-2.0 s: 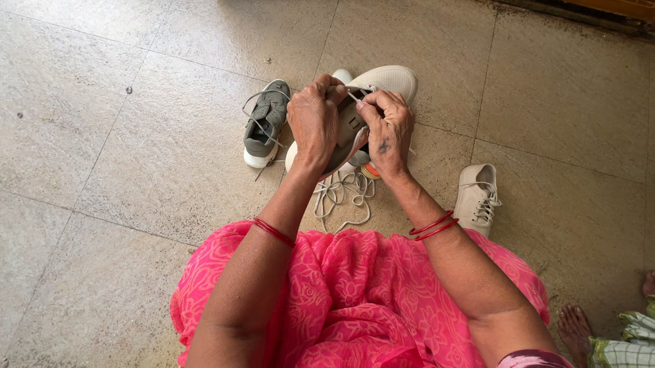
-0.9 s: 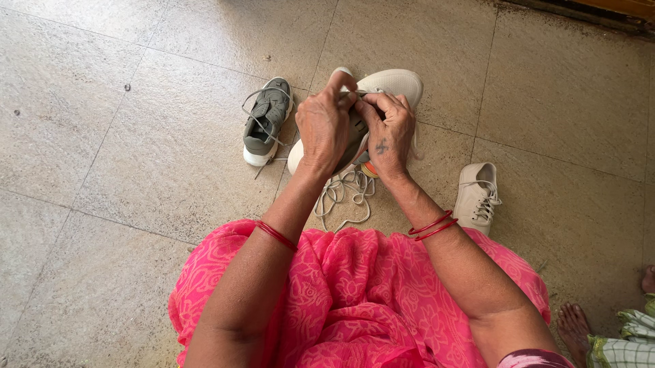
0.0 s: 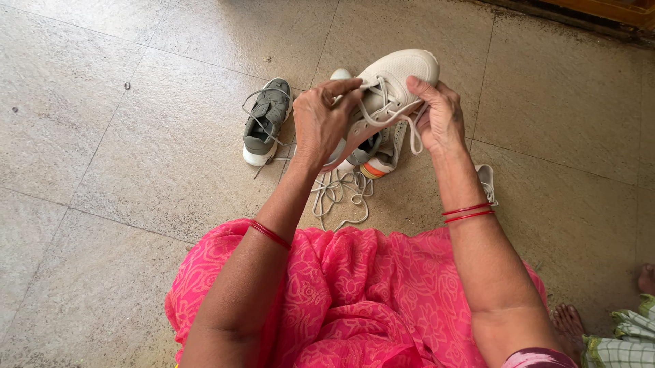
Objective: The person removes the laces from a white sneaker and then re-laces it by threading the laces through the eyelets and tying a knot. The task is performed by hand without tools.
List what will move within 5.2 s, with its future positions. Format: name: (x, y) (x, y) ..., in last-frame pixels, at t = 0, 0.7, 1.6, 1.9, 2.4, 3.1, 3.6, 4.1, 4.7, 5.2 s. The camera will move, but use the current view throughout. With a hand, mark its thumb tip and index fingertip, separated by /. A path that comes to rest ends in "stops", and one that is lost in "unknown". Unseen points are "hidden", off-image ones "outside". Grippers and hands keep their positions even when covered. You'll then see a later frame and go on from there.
white knit sneaker: (375, 104) (384, 106) (381, 105) (383, 101) (400, 98) (395, 100) (371, 110) (344, 92) (369, 104) (389, 100)
white flat shoelace: (387, 112) (361, 105) (365, 108) (375, 107) (389, 104) (383, 105) (361, 106) (337, 86) (358, 91) (353, 75)
left hand: (355, 92)/(358, 84) (261, 61)/(257, 50) (345, 76)/(341, 60) (361, 96)/(356, 82) (380, 121)/(377, 124) (387, 126)/(373, 130) (373, 121)/(371, 120) (356, 92)/(354, 97) (324, 74)/(333, 90) (253, 33)/(262, 44)
right hand: (413, 83)/(411, 77) (425, 83)/(429, 67) (416, 83)/(421, 64) (405, 84)/(415, 64) (416, 75)/(435, 71) (409, 74)/(427, 69) (367, 102)/(399, 53) (359, 121)/(367, 78) (389, 105)/(397, 93) (409, 97)/(415, 88)

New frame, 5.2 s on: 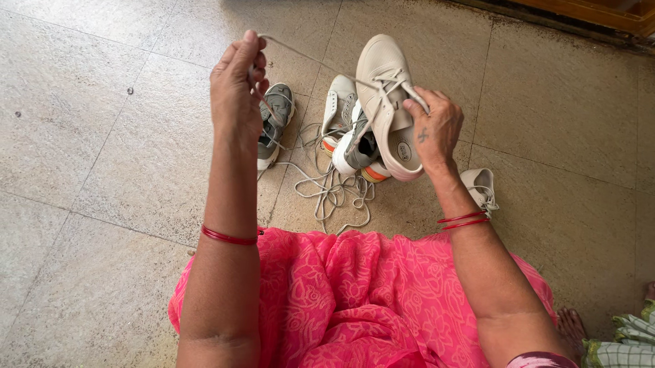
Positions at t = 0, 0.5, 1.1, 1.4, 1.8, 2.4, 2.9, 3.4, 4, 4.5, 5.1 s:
white knit sneaker: (389, 104) (376, 112) (372, 142) (395, 155) (401, 140) (379, 133) (381, 142) (381, 142) (379, 138) (381, 127) (361, 135)
white flat shoelace: (353, 80) (343, 87) (367, 113) (384, 128) (393, 116) (387, 106) (387, 113) (382, 108) (380, 105) (381, 97) (360, 120)
left hand: (254, 39)/(264, 50) (290, 42)/(294, 9) (359, 93)/(360, 88) (368, 112)/(371, 113) (361, 111)/(361, 109) (396, 126)/(382, 118) (392, 121)/(392, 113) (384, 127)/(384, 126) (390, 121)/(384, 119) (386, 97)/(374, 97) (370, 88)/(364, 91)
right hand: (408, 102)/(414, 93) (394, 108)/(400, 97) (384, 131)/(390, 118) (413, 146)/(414, 131) (418, 128)/(422, 121) (397, 122)/(400, 110) (407, 116)/(401, 125) (411, 114)/(406, 132) (408, 113)/(406, 124) (404, 113)/(403, 109) (374, 128)/(379, 116)

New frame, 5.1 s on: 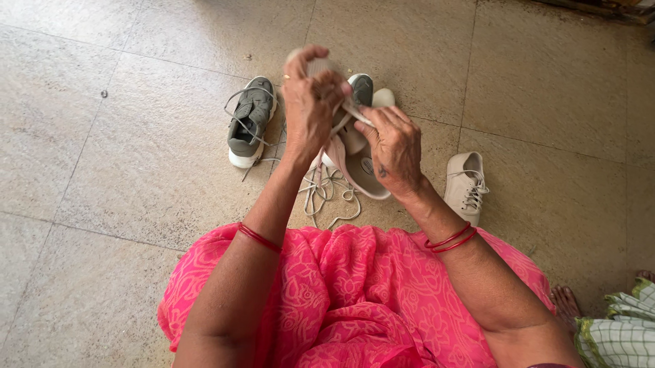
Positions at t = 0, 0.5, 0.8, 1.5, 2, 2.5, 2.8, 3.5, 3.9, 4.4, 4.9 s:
white knit sneaker: (344, 131) (327, 141) (357, 118) (363, 93) (319, 69) (350, 81) (332, 81) (339, 88) (347, 106) (346, 137) (351, 136)
white flat shoelace: (342, 114) (314, 121) (359, 87) (361, 73) (384, 81) (362, 77) (359, 98) (367, 88) (391, 101) (415, 117) (401, 149)
left hand: (350, 81)/(344, 84) (259, 34)/(257, 32) (345, 92)/(336, 92) (343, 113)/(346, 83) (294, 77)/(298, 65) (326, 95)/(329, 75) (287, 80)/(296, 66) (309, 82)/(311, 75) (324, 95)/(326, 87) (338, 119)/(338, 111) (338, 117)/(337, 106)
right hand: (357, 122)/(361, 110) (355, 128)/(355, 127) (384, 110)/(386, 106) (386, 98)/(385, 104) (447, 89)/(439, 89) (367, 104)/(375, 107) (376, 125)/(377, 131) (399, 92)/(390, 71) (405, 83)/(405, 64) (485, 52)/(474, 55) (407, 73)/(390, 74)

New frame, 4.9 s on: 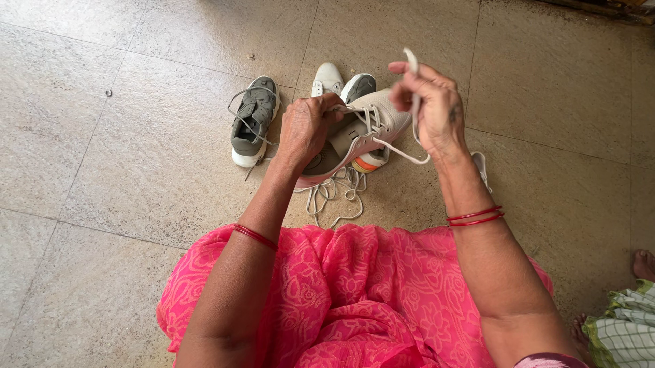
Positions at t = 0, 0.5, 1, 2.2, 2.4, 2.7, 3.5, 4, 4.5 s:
white knit sneaker: (354, 135) (351, 139) (351, 132) (351, 135) (351, 135) (355, 130) (371, 106) (382, 101) (392, 92)
white flat shoelace: (404, 148) (393, 143) (359, 118) (358, 111) (357, 111) (361, 110) (379, 110) (369, 107) (388, 98)
left hand: (341, 115)/(340, 104) (343, 115)/(342, 102) (344, 108)/(342, 99) (347, 107)/(341, 103) (349, 107)/(345, 100) (354, 111)/(358, 102) (346, 100)/(350, 91) (279, 67)/(281, 65) (355, 107)/(351, 102)
right hand: (410, 71)/(394, 73) (394, 84)/(390, 84) (353, 118)/(362, 119) (356, 112)/(362, 114) (357, 113)/(364, 114) (356, 111)/(369, 109) (403, 88)/(402, 83) (409, 85)/(415, 65) (422, 79)/(428, 62)

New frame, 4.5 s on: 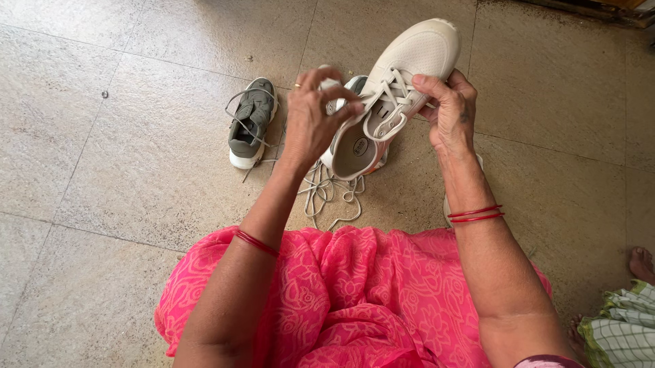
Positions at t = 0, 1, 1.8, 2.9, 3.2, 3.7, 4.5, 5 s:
white knit sneaker: (391, 96) (375, 95) (388, 89) (350, 116) (341, 149) (356, 127) (367, 127) (357, 130)
white flat shoelace: (387, 102) (359, 105) (369, 104) (334, 102) (327, 98) (337, 105) (338, 95) (348, 100)
left hand: (355, 111)/(350, 106) (345, 110)/(339, 105) (367, 136)/(358, 134) (304, 78)/(311, 69) (350, 112)/(349, 57) (307, 95)/(306, 95) (256, 40)/(258, 35) (359, 114)/(358, 108)
right hand: (420, 83)/(427, 66) (386, 93)/(402, 64) (391, 87)/(426, 59) (376, 107)/(372, 104) (344, 125)/(349, 101) (375, 105)/(376, 115) (385, 107)/(386, 90) (376, 105)/(376, 101)

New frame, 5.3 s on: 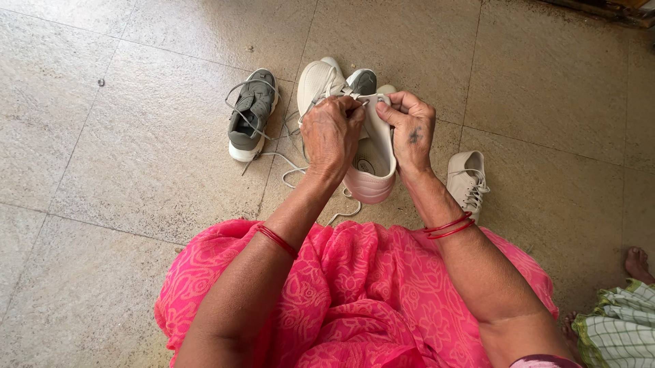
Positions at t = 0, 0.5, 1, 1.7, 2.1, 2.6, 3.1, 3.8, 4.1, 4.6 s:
white knit sneaker: (350, 131) (348, 120) (355, 104) (365, 81) (360, 105) (324, 69) (352, 90) (293, 54) (347, 63) (404, 57)
white flat shoelace: (340, 92) (348, 94) (350, 80) (355, 78) (358, 83) (368, 68) (350, 81) (323, 89) (348, 61) (399, 73)
left hand: (362, 110)/(358, 104) (365, 106)/(352, 85) (357, 87)/(347, 90) (354, 98)/(348, 95) (346, 101)/(343, 99) (308, 80)/(307, 78) (341, 96)/(334, 90) (265, 69)/(262, 66) (331, 89)/(324, 81) (336, 91)/(338, 75)
right hand: (379, 104)/(377, 103) (369, 107)/(371, 101) (375, 100)/(382, 97) (363, 104)/(366, 95) (369, 101)/(372, 102) (449, 55)/(448, 59) (347, 113)/(355, 114) (381, 132)/(384, 122) (398, 89)/(399, 64) (440, 70)/(450, 42)

